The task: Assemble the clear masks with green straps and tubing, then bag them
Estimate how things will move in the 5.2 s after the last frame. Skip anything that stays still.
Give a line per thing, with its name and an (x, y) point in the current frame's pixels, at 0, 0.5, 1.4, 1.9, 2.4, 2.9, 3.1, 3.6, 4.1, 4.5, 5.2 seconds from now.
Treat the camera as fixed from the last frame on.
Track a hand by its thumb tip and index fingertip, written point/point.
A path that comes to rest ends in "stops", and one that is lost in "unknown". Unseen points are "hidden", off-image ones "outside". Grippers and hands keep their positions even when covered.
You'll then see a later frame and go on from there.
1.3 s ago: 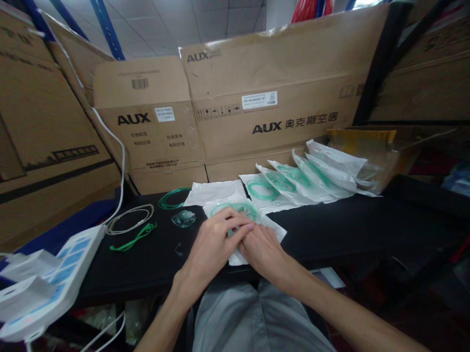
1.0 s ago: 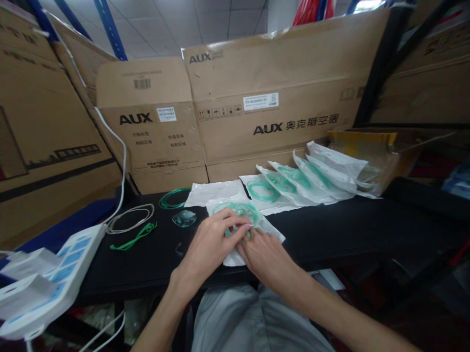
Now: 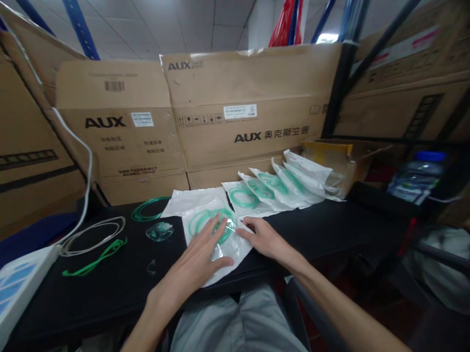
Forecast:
white pouch with green tubing and mask: (215, 236) (255, 179) (271, 178) (279, 180) (274, 180) stops
clear green-tinted mask: (159, 232) (159, 232) (159, 232) (159, 232) (159, 232) (159, 232) (161, 233) (220, 242) (205, 233) (217, 228) (211, 239)
left hand: (229, 259)/(229, 220) (221, 225)/(217, 198) (238, 245)/(244, 230) (242, 253)/(244, 238) (241, 249)/(244, 245) (241, 253)/(240, 256) (237, 254)/(236, 262) (191, 257)/(192, 255) (153, 257)/(156, 264) (207, 223)/(208, 230) (199, 241)/(202, 231)
right hand: (236, 229)/(243, 235) (275, 180)/(276, 180) (260, 192)/(266, 166) (269, 186)/(270, 183) (249, 216)/(245, 205) (156, 236)/(159, 221) (156, 238)/(153, 232) (224, 246)/(218, 234) (207, 239)/(202, 227) (216, 235)/(211, 228) (208, 241)/(203, 237)

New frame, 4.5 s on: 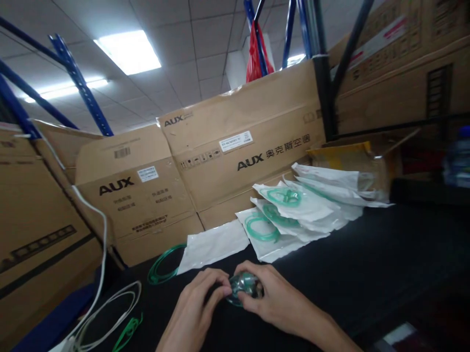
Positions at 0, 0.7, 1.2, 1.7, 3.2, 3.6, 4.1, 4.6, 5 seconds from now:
clear green-tinted mask: (242, 286) (239, 303) (236, 304) (240, 273) (238, 325) (238, 310) (236, 313) (236, 311) (238, 316)
small metal nose clip: hidden hidden hidden (226, 266) (229, 308) (228, 307) (231, 308) (232, 310) (234, 315)
left hand: (228, 284)/(232, 293) (224, 311)/(225, 293) (222, 307)/(225, 295) (225, 270)/(228, 270) (227, 317)/(228, 315) (227, 315)/(227, 311) (227, 314)/(225, 315) (231, 320)/(226, 324) (232, 317)/(228, 324)
right hand: (244, 299)/(235, 288) (235, 311)/(228, 304) (235, 316)/(224, 300) (238, 290)/(230, 272) (226, 324)/(232, 318) (221, 320)/(228, 309) (227, 320)/(230, 316) (231, 316)/(230, 321) (231, 330)/(232, 324)

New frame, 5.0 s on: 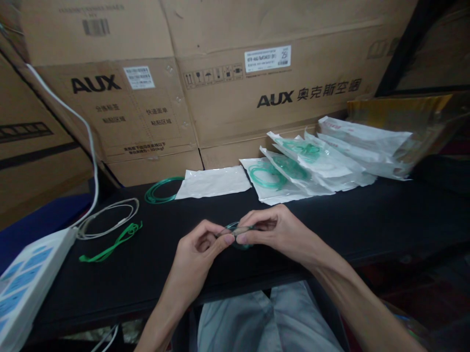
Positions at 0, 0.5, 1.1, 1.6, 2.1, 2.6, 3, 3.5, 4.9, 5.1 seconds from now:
clear green-tinted mask: (238, 235) (231, 221) (227, 226) (222, 237) (222, 238) (222, 240) (219, 244) (222, 239) (219, 225) (218, 222)
small metal nose clip: (234, 234) (223, 218) hidden hidden hidden hidden hidden hidden hidden (217, 226)
left hand: (233, 235)/(226, 239) (223, 225)/(223, 232) (218, 223)/(211, 215) (215, 225)/(209, 224) (220, 226)/(210, 228) (222, 227)/(216, 228) (218, 228)/(210, 239) (221, 228)/(218, 231) (213, 227)/(212, 225) (215, 228)/(211, 224)
right hand: (236, 243)/(235, 239) (238, 216)/(235, 201) (225, 243)/(220, 218) (221, 252)/(218, 223) (229, 229)/(222, 232) (231, 229)/(227, 239) (228, 236)/(220, 239) (229, 233)/(222, 237) (226, 237)/(217, 218) (224, 236)/(217, 210)

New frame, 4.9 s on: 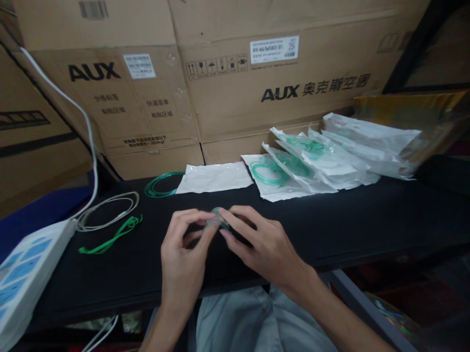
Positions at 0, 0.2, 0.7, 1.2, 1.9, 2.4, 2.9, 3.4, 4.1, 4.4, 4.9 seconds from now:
clear green-tinted mask: (220, 220) (219, 217) (222, 223) (222, 227) (230, 229) (235, 225) (251, 207) (248, 208) (244, 210) (241, 211) (245, 206)
green elastic strap: (112, 238) (112, 238) (112, 238) (112, 238) (112, 238) (190, 231) (216, 235) (221, 226) (214, 224) (220, 225) (215, 217)
left hand: (215, 222)/(213, 220) (216, 223)/(213, 219) (220, 223)/(222, 218) (221, 224)/(223, 220) (182, 216)/(187, 212) (216, 259)/(222, 241) (230, 244)/(228, 226) (226, 226)/(228, 225) (228, 236)/(230, 222) (233, 237)/(234, 222) (234, 220)/(233, 218)
right hand: (227, 232)/(218, 213) (225, 231)/(219, 205) (226, 233)/(218, 212) (227, 231)/(217, 215) (234, 225)/(220, 214) (236, 216)/(223, 208) (252, 201)/(246, 210) (248, 205)/(246, 214) (246, 207)/(244, 212) (244, 208)/(238, 204) (248, 206)/(249, 207)

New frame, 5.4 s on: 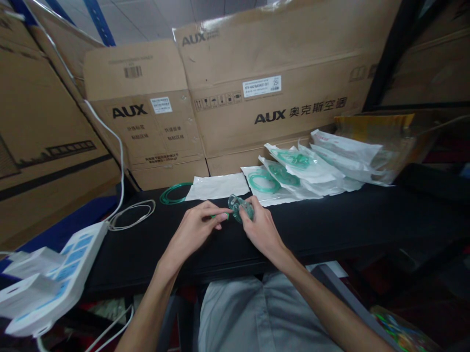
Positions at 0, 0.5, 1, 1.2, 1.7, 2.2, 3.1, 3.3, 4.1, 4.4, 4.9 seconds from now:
clear green-tinted mask: (239, 207) (239, 208) (239, 207) (239, 208) (238, 210) (239, 209) (237, 209) (235, 208) (224, 220) (224, 225) (224, 225)
left hand: (227, 215)/(232, 213) (232, 215)/(231, 216) (228, 217)/(229, 223) (228, 217)/(226, 225) (227, 221)/(226, 227) (227, 220)/(230, 225) (231, 214)/(231, 218) (227, 210)/(228, 212) (224, 211)/(224, 213) (223, 215)/(225, 217) (225, 217)/(229, 214)
right hand: (242, 209)/(242, 209) (242, 209)/(242, 207) (241, 210)/(243, 206) (238, 211)/(241, 207) (240, 209)/(238, 205) (243, 210)/(239, 206) (235, 218)/(239, 204) (227, 220)/(235, 202) (232, 212)/(224, 214) (230, 216)/(227, 221) (230, 216)/(228, 219)

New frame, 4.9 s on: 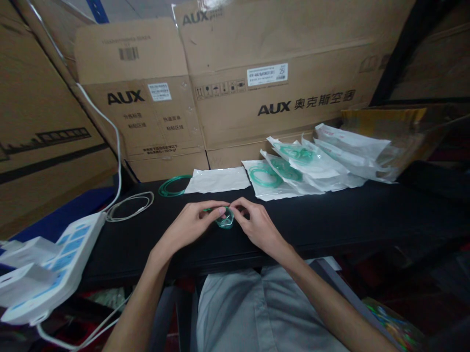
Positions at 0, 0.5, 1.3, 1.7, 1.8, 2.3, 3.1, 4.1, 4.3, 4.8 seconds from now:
clear green-tinted mask: (225, 218) (226, 223) (213, 222) (221, 221) (220, 221) (209, 217) (222, 215) (227, 213) stops
left hand: (226, 210)/(230, 208) (234, 216)/(231, 216) (220, 219)/(220, 214) (224, 221)/(226, 216) (224, 220)/(226, 215) (214, 217)/(214, 212) (222, 203)/(223, 204) (218, 212)/(217, 214) (215, 208)/(217, 205) (212, 203)/(220, 201)
right hand: (231, 210)/(228, 213) (233, 213)/(227, 216) (238, 209)/(235, 215) (226, 217)/(226, 218) (228, 215)/(228, 219) (237, 207)/(237, 212) (218, 230)/(214, 202) (221, 224)/(218, 209) (224, 217)/(221, 197) (227, 210)/(225, 194)

